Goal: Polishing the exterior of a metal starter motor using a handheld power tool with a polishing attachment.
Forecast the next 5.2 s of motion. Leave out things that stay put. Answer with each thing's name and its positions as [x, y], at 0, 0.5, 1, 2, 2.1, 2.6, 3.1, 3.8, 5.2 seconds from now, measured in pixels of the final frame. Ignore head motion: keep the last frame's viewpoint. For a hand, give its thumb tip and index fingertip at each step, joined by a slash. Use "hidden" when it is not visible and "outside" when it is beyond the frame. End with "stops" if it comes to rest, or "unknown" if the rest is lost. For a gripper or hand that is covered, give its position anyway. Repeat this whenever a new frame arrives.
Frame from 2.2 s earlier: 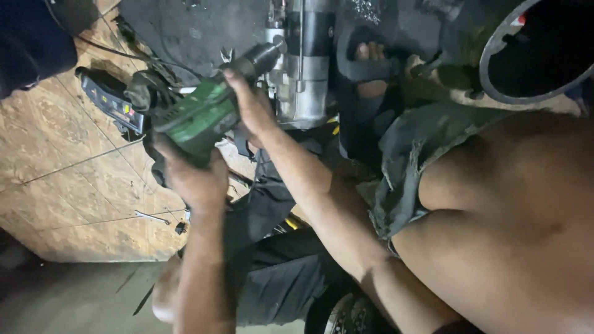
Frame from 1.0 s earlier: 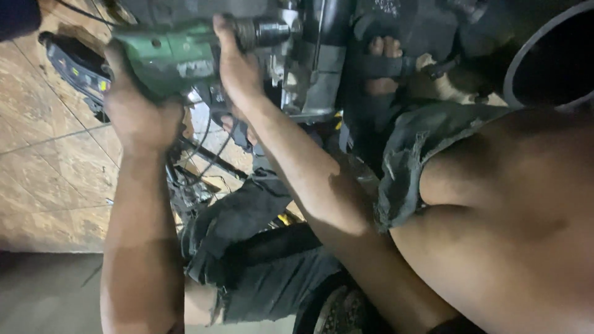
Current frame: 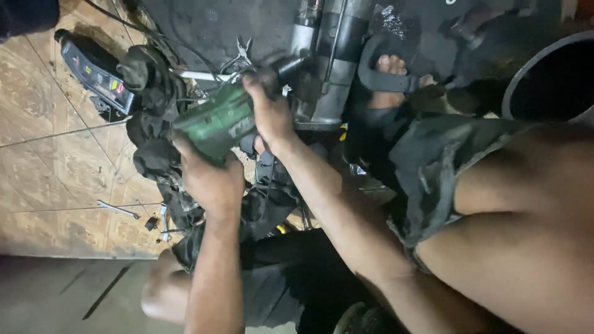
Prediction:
green corded power drill: [223, 121] [224, 146] [242, 162] [247, 145] [244, 152] [247, 155] [251, 149] [248, 150] [108, 193]
left hand: [226, 155]/[174, 128] [242, 170]/[189, 155] [276, 177]/[240, 159] [269, 166]/[239, 142] [267, 171]/[237, 147] [280, 168]/[241, 151] [282, 161]/[245, 144] [275, 169]/[243, 146] [137, 180]/[127, 183]
right hand: [238, 76]/[252, 96] [223, 100]/[247, 104] [233, 114]/[254, 118] [261, 102]/[260, 109] [261, 106]/[264, 115] [250, 110]/[272, 123] [252, 101]/[276, 112] [264, 103]/[267, 112] outside

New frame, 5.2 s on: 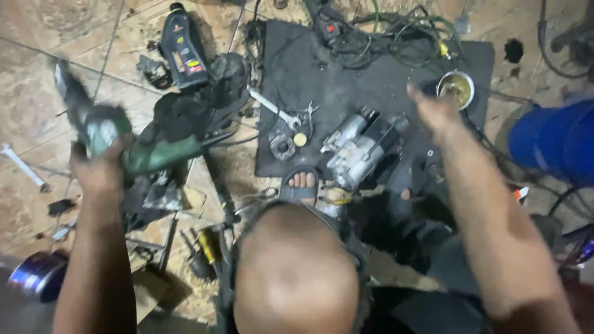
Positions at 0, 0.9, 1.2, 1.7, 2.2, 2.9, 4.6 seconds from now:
green corded power drill: [107, 132] [177, 141] stops
silver metal starter motor: [362, 148] [377, 151] [372, 170] [383, 190] [398, 156] [389, 158] [410, 142]
left hand: [126, 140]/[101, 134] [154, 154]/[116, 162] [275, 148]/[270, 107] [354, 202]/[355, 177] [372, 158]/[387, 142] [364, 170]/[370, 150] [138, 211]/[138, 214]
right hand: [411, 88]/[433, 100] [399, 119]/[421, 116] [383, 161]/[425, 135] [380, 213]/[421, 170] [408, 191]/[444, 146] [411, 187]/[430, 148] [438, 166]/[438, 141]

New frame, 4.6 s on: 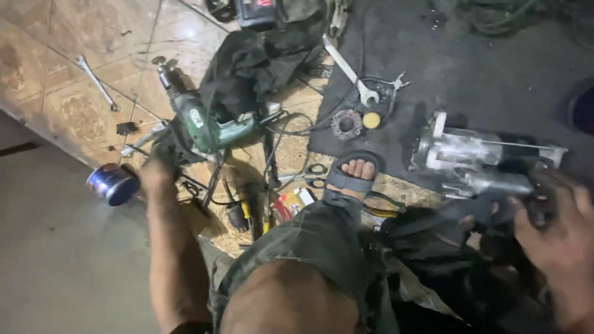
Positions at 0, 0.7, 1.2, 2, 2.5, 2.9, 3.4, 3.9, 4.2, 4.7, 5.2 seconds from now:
green corded power drill: [198, 121] [170, 68] [269, 120] [520, 284] [516, 266] [526, 254] [527, 247] [495, 228] [513, 237] [479, 220] [566, 274]
left hand: [160, 144]/[160, 146] [153, 72]/[140, 88] [126, 53]/outside [373, 187]/[335, 148] [360, 200]/[340, 159] [362, 188]/[338, 145] [360, 186]/[349, 140] [364, 184]/[344, 131] [368, 203]/[365, 148] [423, 231]/[410, 185] [400, 247]/[401, 192]
right hand: [522, 204]/[542, 174] [449, 225]/[465, 209] [395, 192]/[420, 161] [407, 153]/[401, 138] [381, 145]/[375, 145] [385, 143]/[376, 146] [390, 138]/[377, 143] [408, 133]/[396, 139] [399, 138]/[390, 140] [437, 157]/[414, 140] [423, 171]/[399, 162]

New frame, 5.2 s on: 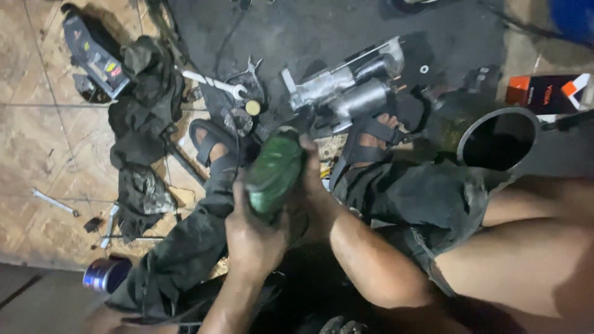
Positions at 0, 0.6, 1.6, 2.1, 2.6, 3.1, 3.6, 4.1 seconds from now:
green corded power drill: [277, 171] [297, 160] [279, 182] [280, 173] [289, 156] [280, 148] [276, 151] [285, 148]
left hand: [282, 214]/[248, 172] [301, 206]/[275, 152] [281, 216]/[249, 175] [293, 208]/[253, 168] [300, 191]/[273, 140] [290, 180]/[261, 125] [288, 182]/[258, 128] [297, 179]/[266, 128]
right hand: [298, 141]/[275, 145] [302, 122]/[278, 127] [301, 135]/[275, 143] [304, 142]/[270, 155] [314, 136]/[280, 134] [304, 130]/[277, 128] [303, 131]/[276, 127] [307, 129]/[283, 122]

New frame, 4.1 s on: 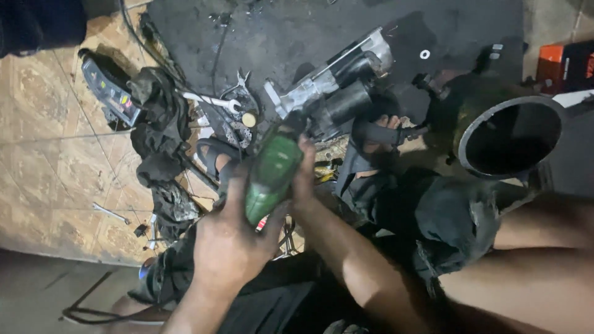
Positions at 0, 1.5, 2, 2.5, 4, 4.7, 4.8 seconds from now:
green corded power drill: [276, 170] [260, 185] [264, 181] [266, 183] [269, 165] [267, 174] [262, 172]
left hand: [280, 208]/[242, 165] [271, 217]/[230, 174] [276, 215]/[236, 177] [276, 216]/[239, 187] [286, 194]/[247, 158] [280, 206]/[244, 168] [275, 207]/[239, 171]
right hand: [305, 141]/[281, 135] [291, 148]/[267, 149] [296, 150]/[282, 145] [298, 146]/[275, 147] [304, 125]/[289, 125] [300, 131]/[285, 134] [297, 131]/[282, 138]

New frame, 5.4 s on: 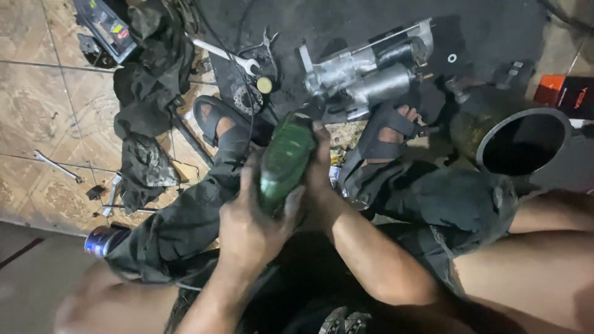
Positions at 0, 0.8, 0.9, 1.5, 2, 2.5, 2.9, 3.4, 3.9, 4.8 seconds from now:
green corded power drill: [286, 160] [308, 144] [293, 150] [281, 165] [286, 158] [267, 134] [274, 120] [270, 114] [270, 112] [272, 108]
left hand: [296, 191]/[257, 152] [312, 182]/[278, 130] [303, 186]/[267, 144] [289, 202]/[256, 167] [296, 201]/[259, 163] [302, 162]/[240, 138] [305, 145]/[249, 128] [302, 137]/[249, 119] [302, 136]/[249, 112] [301, 137]/[251, 103]
right hand: [320, 127]/[288, 129] [311, 111]/[291, 115] [310, 115]/[291, 119] [290, 136]/[275, 143] [312, 119]/[296, 118] [284, 95]/[275, 97] [291, 81]/[283, 86] [288, 71]/[283, 79] [286, 69]/[281, 79] [282, 67]/[278, 79]

